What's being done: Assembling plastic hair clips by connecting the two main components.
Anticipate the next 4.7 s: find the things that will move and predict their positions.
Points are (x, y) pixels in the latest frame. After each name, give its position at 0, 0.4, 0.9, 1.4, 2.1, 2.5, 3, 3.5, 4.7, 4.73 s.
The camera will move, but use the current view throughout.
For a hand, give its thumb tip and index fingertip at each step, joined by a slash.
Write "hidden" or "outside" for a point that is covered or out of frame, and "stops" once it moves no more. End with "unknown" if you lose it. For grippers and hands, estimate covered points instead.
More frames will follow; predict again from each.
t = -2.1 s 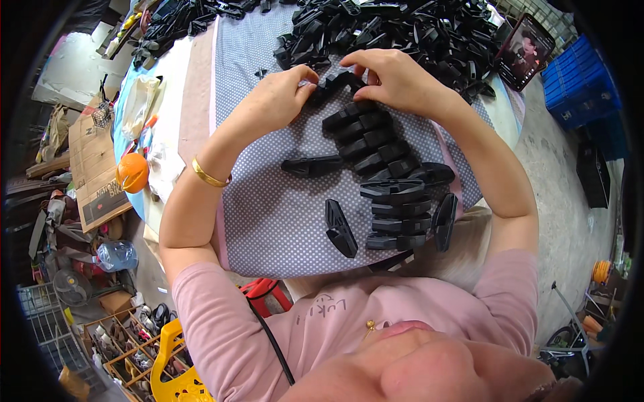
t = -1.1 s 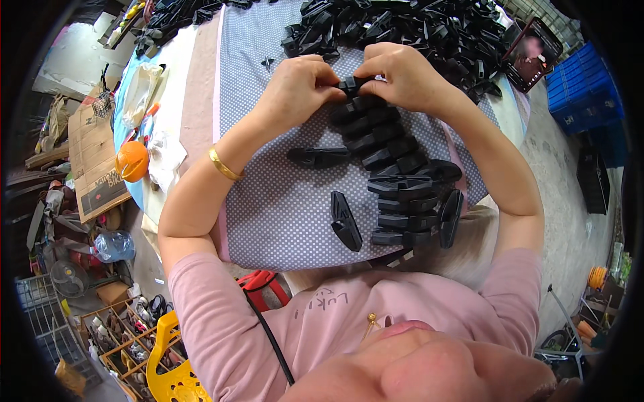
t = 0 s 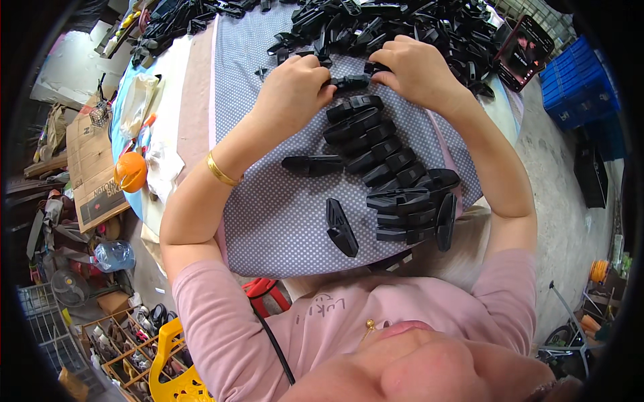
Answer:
black hair clip half: (348, 82) (335, 85) (346, 85) (355, 101) (354, 127) stops
black hair clip half: (375, 68) (357, 80) (369, 80) (378, 99) (383, 118) stops
black hair clip half: hidden hidden hidden hidden (344, 77) (323, 79) (332, 80) (337, 92) (350, 117) (350, 117)
black hair clip half: hidden hidden hidden hidden (358, 44) (361, 75) (351, 74) (354, 88) (376, 106) (376, 106)
left hand: (328, 88)/(324, 78) (333, 90)/(331, 79) (337, 89)/(334, 79) (345, 104)/(346, 96) (336, 89)/(338, 69) (330, 83)/(331, 62) (335, 88)/(330, 69) (326, 95)/(325, 84) (325, 89)/(342, 77) (326, 90)/(348, 81)
right hand: (378, 73)/(378, 61) (358, 79)/(351, 69) (381, 82)/(378, 68) (368, 44)/(360, 26) (356, 55)/(360, 45) (364, 89)/(353, 69) (349, 85)/(339, 64) (364, 91)/(361, 75) (373, 70)/(364, 64) (374, 65)/(364, 57)

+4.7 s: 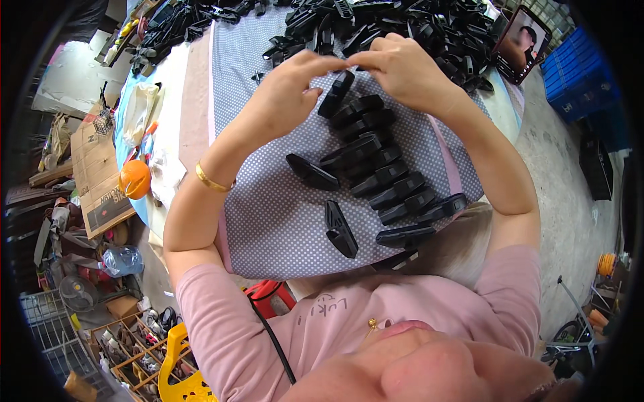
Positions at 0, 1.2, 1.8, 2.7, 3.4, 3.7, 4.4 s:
black hair clip half: (336, 93) (332, 93) (342, 111) (342, 111) (342, 111) (342, 111) hidden
black hair clip half: (361, 67) (348, 86) (365, 98) (365, 98) (365, 98) (365, 98) hidden
black hair clip half: hidden hidden (357, 40) (341, 91) (326, 94) (331, 97) (343, 116)
black hair clip half: hidden hidden (391, 49) (359, 70) (344, 82) (354, 91) (363, 113)
left hand: (320, 93)/(341, 82) (326, 101)/(322, 89) (358, 49)/(341, 38) (327, 111)/(334, 99) (329, 105)/(328, 87) (321, 107)/(315, 92) (341, 126)/(333, 108)
right hand: (367, 65)/(357, 57) (357, 90)/(346, 75) (387, 54)/(384, 39) (361, 69)/(364, 53) (357, 85)/(344, 70) (368, 92)/(359, 75) (346, 96)/(336, 81)

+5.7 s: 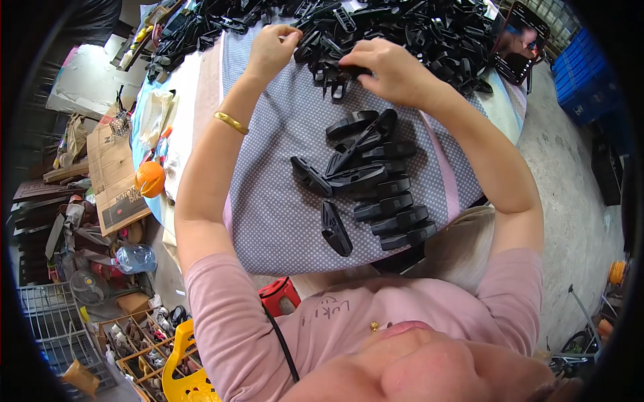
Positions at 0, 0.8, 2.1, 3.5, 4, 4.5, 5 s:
black hair clip half: (301, 40) (319, 104) (319, 118) (326, 150) stops
black hair clip half: (354, 69) (337, 87) (328, 111) (350, 139) stops
black hair clip half: hidden hidden hidden (286, 112) (311, 114) (331, 128) (325, 138)
black hair clip half: hidden hidden hidden (335, 112) (330, 105) (352, 123) (349, 127)
left hand: (306, 38)/(299, 34) (307, 108)/(317, 95) (325, 122)/(319, 109) (289, 107)/(300, 98) (316, 121)/(311, 107) (332, 122)/(332, 111) (311, 32)/(304, 21)
right hand: (364, 75)/(345, 61) (348, 96)/(341, 79) (346, 115)/(342, 102) (358, 112)/(348, 99) (355, 103)/(349, 89) (330, 94)/(328, 80) (343, 82)/(337, 67)

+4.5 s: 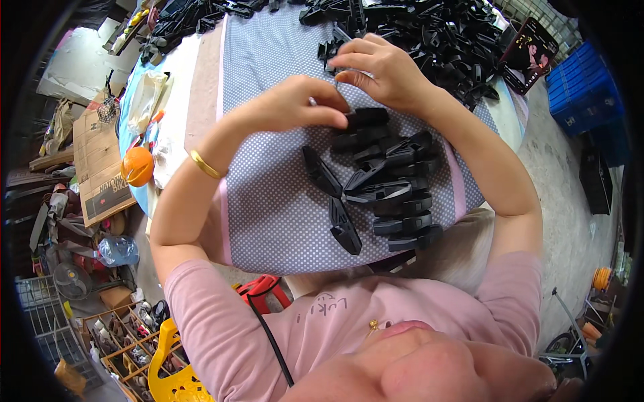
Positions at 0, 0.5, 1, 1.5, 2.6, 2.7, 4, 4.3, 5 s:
black hair clip half: hidden (316, 16) (292, 57) (307, 68) (343, 117) (343, 117) (343, 117) (343, 117) hidden
black hair clip half: hidden hidden (349, 94) (359, 77) (369, 107) (369, 107) (369, 107) (369, 107) hidden
black hair clip half: hidden hidden hidden hidden (337, 59) (328, 66) (338, 90) (337, 91) (342, 102)
black hair clip half: hidden hidden hidden hidden (363, 63) (360, 62) (361, 84) (355, 87) (370, 104)
left hand: (339, 114)/(338, 103) (318, 22)/(311, 11) (298, 70)/(301, 59) (307, 82)/(307, 63) (343, 94)/(338, 86) (343, 84)/(338, 76) (330, 94)/(324, 83) (332, 97)/(327, 81) (370, 65)/(358, 26)
right hand: (339, 85)/(337, 71) (351, 75)/(346, 59) (351, 81)/(344, 75) (365, 83)/(361, 70) (357, 81)/(358, 64) (355, 73)/(358, 55) (371, 85)/(367, 69) (360, 95)/(356, 81) (364, 80)/(362, 61)

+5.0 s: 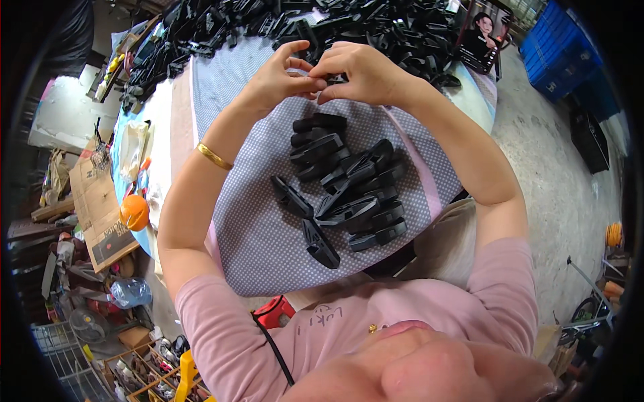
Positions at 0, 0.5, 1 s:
black hair clip half: (335, 78) (316, 96) (315, 102)
black hair clip half: hidden (303, 32) (269, 66)
left hand: (324, 83)/(311, 46) (296, 35)/(293, 25) (257, 66)/(259, 62)
right hand: (321, 99)/(317, 81) (338, 97)/(325, 86) (324, 106)/(315, 94)

